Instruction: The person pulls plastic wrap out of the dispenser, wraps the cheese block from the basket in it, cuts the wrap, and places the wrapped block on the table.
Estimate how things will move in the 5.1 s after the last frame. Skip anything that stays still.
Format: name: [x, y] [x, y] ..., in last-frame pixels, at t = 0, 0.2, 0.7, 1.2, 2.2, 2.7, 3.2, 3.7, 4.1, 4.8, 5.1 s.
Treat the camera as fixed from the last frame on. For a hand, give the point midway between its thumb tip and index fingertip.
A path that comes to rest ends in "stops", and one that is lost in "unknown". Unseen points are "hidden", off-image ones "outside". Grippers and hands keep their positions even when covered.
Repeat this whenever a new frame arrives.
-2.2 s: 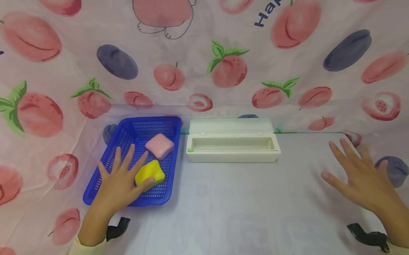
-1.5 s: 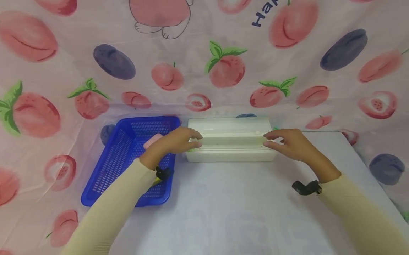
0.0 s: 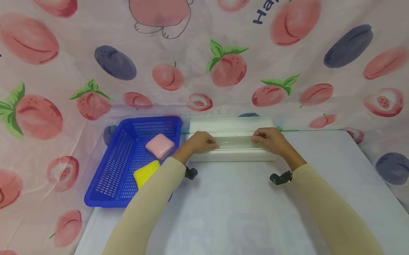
clear plastic wrap sheet: [235, 142] [232, 142] [231, 142] [233, 142] [234, 150] [234, 145] [234, 143] [234, 148] [235, 154] [234, 161] [235, 173]
left hand: [218, 147] [212, 146] [207, 143] [208, 141] [207, 158] [206, 147] [205, 144] [203, 154] [203, 162] [199, 176] [201, 196]
right hand: [253, 139] [254, 137] [254, 140] [261, 143] [267, 156] [268, 150] [270, 145] [272, 152] [273, 158] [281, 167] [279, 187]

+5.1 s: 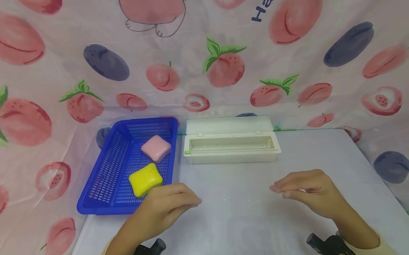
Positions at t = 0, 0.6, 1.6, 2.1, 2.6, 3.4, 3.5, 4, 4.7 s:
clear plastic wrap sheet: [234, 177] [235, 193] [237, 185] [238, 182] [239, 195] [237, 200] stops
left hand: [199, 204] [208, 233] [203, 214] [199, 209] [199, 235] [213, 247] [213, 247] [213, 234] [219, 224]
right hand: [280, 191] [276, 222] [288, 204] [293, 199] [302, 223] [274, 248] [271, 246] [268, 232] [261, 220]

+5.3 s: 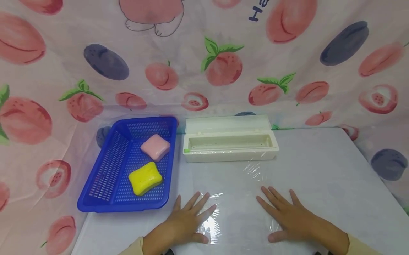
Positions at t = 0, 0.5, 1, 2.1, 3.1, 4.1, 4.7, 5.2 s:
yellow cheese block: [146, 178] [146, 178] [146, 178] [145, 178] [138, 158] [240, 207] [239, 204] [240, 204]
left hand: [215, 223] [210, 224] [207, 224] [148, 166] [133, 150] [230, 199] [232, 204] [230, 206]

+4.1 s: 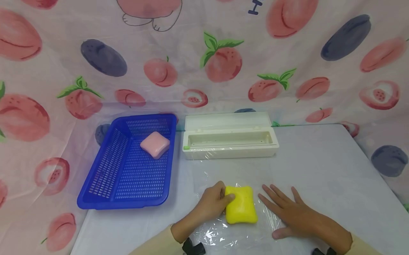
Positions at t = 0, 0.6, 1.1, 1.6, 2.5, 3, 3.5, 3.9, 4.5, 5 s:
clear plastic wrap sheet: [234, 198] [234, 198] [234, 198] [235, 198] [236, 193] [236, 190] stops
left hand: [230, 196] [232, 202] [230, 203] [210, 247] [210, 236] [210, 217] [206, 207] [206, 205] [205, 208] [232, 214]
right hand: [264, 215] [264, 214] [269, 211] [271, 240] [270, 219] [264, 237] [265, 217] [264, 209] [265, 205] [246, 213]

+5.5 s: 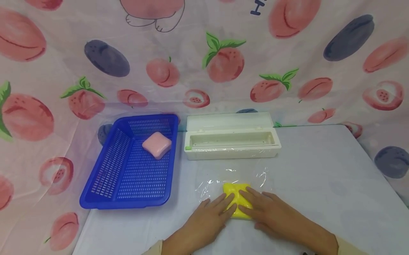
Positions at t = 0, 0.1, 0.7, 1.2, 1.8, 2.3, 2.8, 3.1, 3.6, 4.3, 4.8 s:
yellow cheese block: [238, 200] [238, 200] [237, 192] [239, 174] [237, 166] stops
clear plastic wrap sheet: [235, 188] [235, 188] [235, 182] [240, 171] [237, 166] [235, 166] [225, 165] stops
green slide cutter: [189, 148] [189, 148] [189, 148] [189, 148] [189, 148] [189, 148] [189, 148] [189, 148] [188, 147] [194, 147] [206, 146]
left hand: [233, 214] [233, 212] [233, 198] [233, 169] [232, 160] [225, 160] [191, 151] [192, 149] stops
right hand: [247, 217] [246, 215] [244, 192] [242, 169] [242, 159] [242, 157] [212, 142] [194, 139] [192, 148] [196, 145] [208, 145]

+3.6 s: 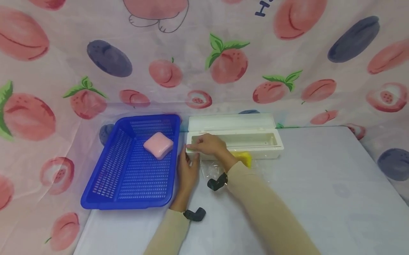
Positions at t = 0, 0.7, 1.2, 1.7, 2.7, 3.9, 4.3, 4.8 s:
clear plastic wrap sheet: [233, 167] [233, 167] [233, 167] [233, 167] [233, 167] [233, 167] [233, 167] [244, 167]
green slide cutter: [190, 147] [196, 148] [207, 147] [224, 147] [249, 146] [276, 145] [279, 145] [279, 145]
left hand: [192, 149] [193, 148] [193, 148] [193, 148] [193, 148] [193, 148] [192, 149] [206, 157]
right hand: [194, 148] [198, 146] [209, 146] [225, 145] [249, 146] [278, 143] [282, 143] [276, 159]

